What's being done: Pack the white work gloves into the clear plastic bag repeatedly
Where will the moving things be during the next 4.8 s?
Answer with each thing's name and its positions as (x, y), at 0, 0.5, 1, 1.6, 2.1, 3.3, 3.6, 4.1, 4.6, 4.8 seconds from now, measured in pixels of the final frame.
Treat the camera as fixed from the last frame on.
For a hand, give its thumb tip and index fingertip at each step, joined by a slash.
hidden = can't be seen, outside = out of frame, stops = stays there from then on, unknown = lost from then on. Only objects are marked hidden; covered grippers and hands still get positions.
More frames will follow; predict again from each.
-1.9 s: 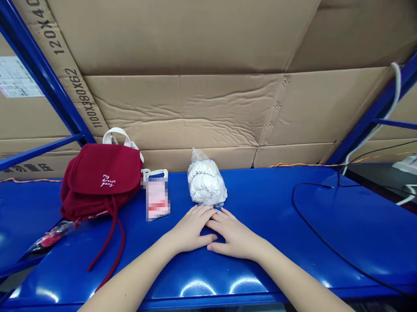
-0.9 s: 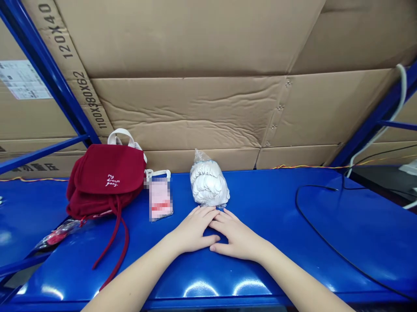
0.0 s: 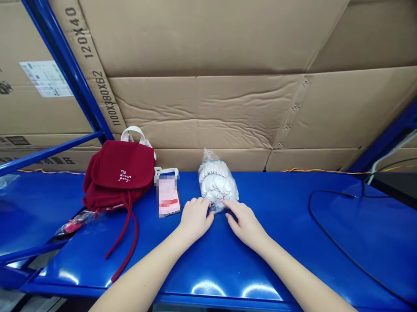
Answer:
bundle of white work gloves with blue cuffs: (218, 181) (218, 181) (218, 181) (218, 181) (218, 181) (227, 199) (229, 204) (230, 202) (273, 191) (284, 180)
clear plastic bag: (218, 182) (220, 191) (221, 194) (224, 191) (227, 191) (235, 205) (261, 217) (260, 216) (202, 183) (218, 185)
left hand: (213, 211)/(211, 210) (220, 208)/(221, 199) (217, 209)/(211, 204) (211, 202)/(214, 213) (215, 209)/(216, 210) (246, 255)/(256, 244) (198, 193)/(188, 171) (195, 195)/(200, 191) (167, 182)/(167, 176) (198, 194)/(192, 180)
right hand: (229, 215)/(220, 202) (230, 209)/(237, 209) (241, 201)/(241, 202) (236, 221)/(231, 214) (253, 202)/(256, 200) unknown

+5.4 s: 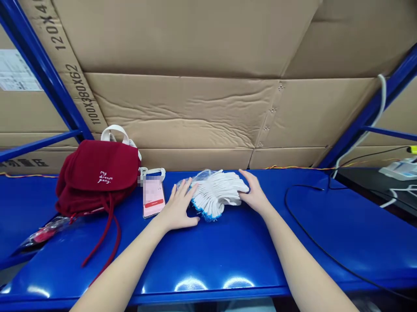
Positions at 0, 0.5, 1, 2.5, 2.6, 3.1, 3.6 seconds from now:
bundle of white work gloves with blue cuffs: (219, 192) (220, 190) (224, 184) (222, 191) (222, 190) (210, 182) (208, 185)
clear plastic bag: (199, 179) (173, 171) stops
left hand: (196, 216)/(198, 183) (205, 191)/(201, 175) (208, 207)/(209, 190) (233, 189)/(220, 166) (226, 188)/(218, 164) (197, 175)/(192, 170) (210, 185)/(202, 176)
right hand: (238, 193)/(238, 175) (220, 202)/(219, 204) (227, 196)/(236, 187) (217, 200)/(227, 202) (218, 200)/(227, 203) (213, 207)/(224, 201) (210, 208)/(222, 199)

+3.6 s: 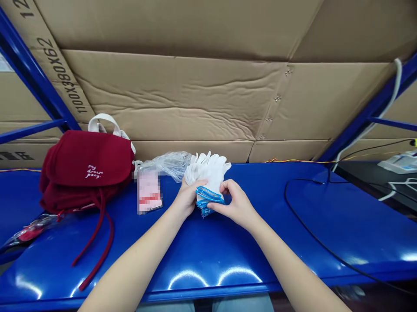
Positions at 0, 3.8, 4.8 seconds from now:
bundle of white work gloves with blue cuffs: (207, 180) (195, 182) (191, 181)
small blue thread tie: hidden (222, 208) (209, 204)
left hand: (208, 180)/(201, 170) (181, 170)/(178, 160) (207, 191)/(209, 198)
right hand: (208, 204)/(221, 195) (222, 192)/(223, 194) (212, 206)/(212, 211)

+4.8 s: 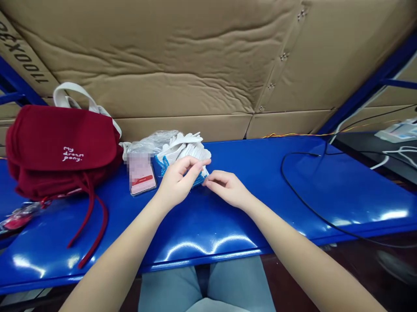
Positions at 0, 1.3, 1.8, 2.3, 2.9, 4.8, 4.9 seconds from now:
bundle of white work gloves with blue cuffs: (184, 158) (185, 157) (185, 161) (187, 159) (207, 157) (205, 156) (203, 157)
small blue thread tie: (205, 181) hidden hidden (247, 179) stops
left hand: (202, 168)/(205, 174) (217, 185)/(217, 182) (175, 155)/(169, 161) unknown
right hand: (209, 182)/(209, 187) (236, 159)/(236, 163) (215, 165)/(216, 167) (200, 154)/(205, 154) (225, 149)/(226, 153) (210, 157)/(221, 158) (210, 156)/(221, 158)

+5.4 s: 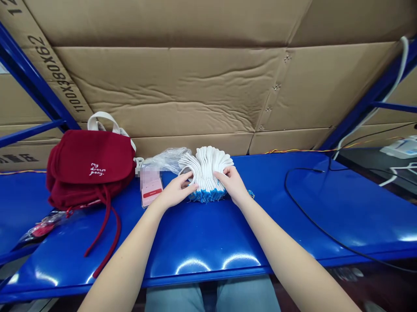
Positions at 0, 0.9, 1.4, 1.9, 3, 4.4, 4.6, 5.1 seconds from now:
bundle of white work gloves with blue cuffs: (208, 173) (201, 166) stops
left hand: (197, 187)/(198, 170) (203, 185)/(185, 160) (200, 187)/(186, 161) (202, 184)/(186, 162) (208, 194)/(191, 165) (205, 191)/(194, 167) stops
right hand: (215, 172)/(224, 174) (212, 179)/(208, 175) (205, 186)/(205, 174) (210, 179)/(210, 176) (214, 177)/(211, 174) (209, 184)/(205, 174) (204, 188)/(207, 169) (214, 185)/(206, 168)

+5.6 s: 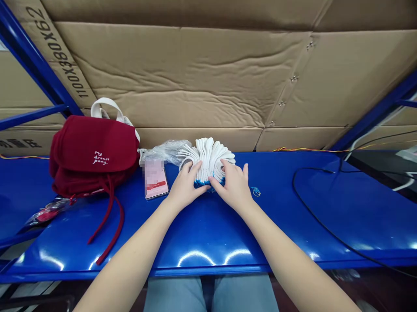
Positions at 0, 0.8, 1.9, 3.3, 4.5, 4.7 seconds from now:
left hand: (208, 186)/(201, 163) (208, 188)/(203, 164) (209, 189)/(207, 166) (208, 190)/(208, 174) (196, 187)/(211, 173) (195, 188)/(211, 173)
right hand: (211, 178)/(219, 160) (212, 180)/(222, 160) (214, 181)/(223, 158) (214, 181)/(227, 159) (206, 185)/(225, 161) (206, 185)/(226, 160)

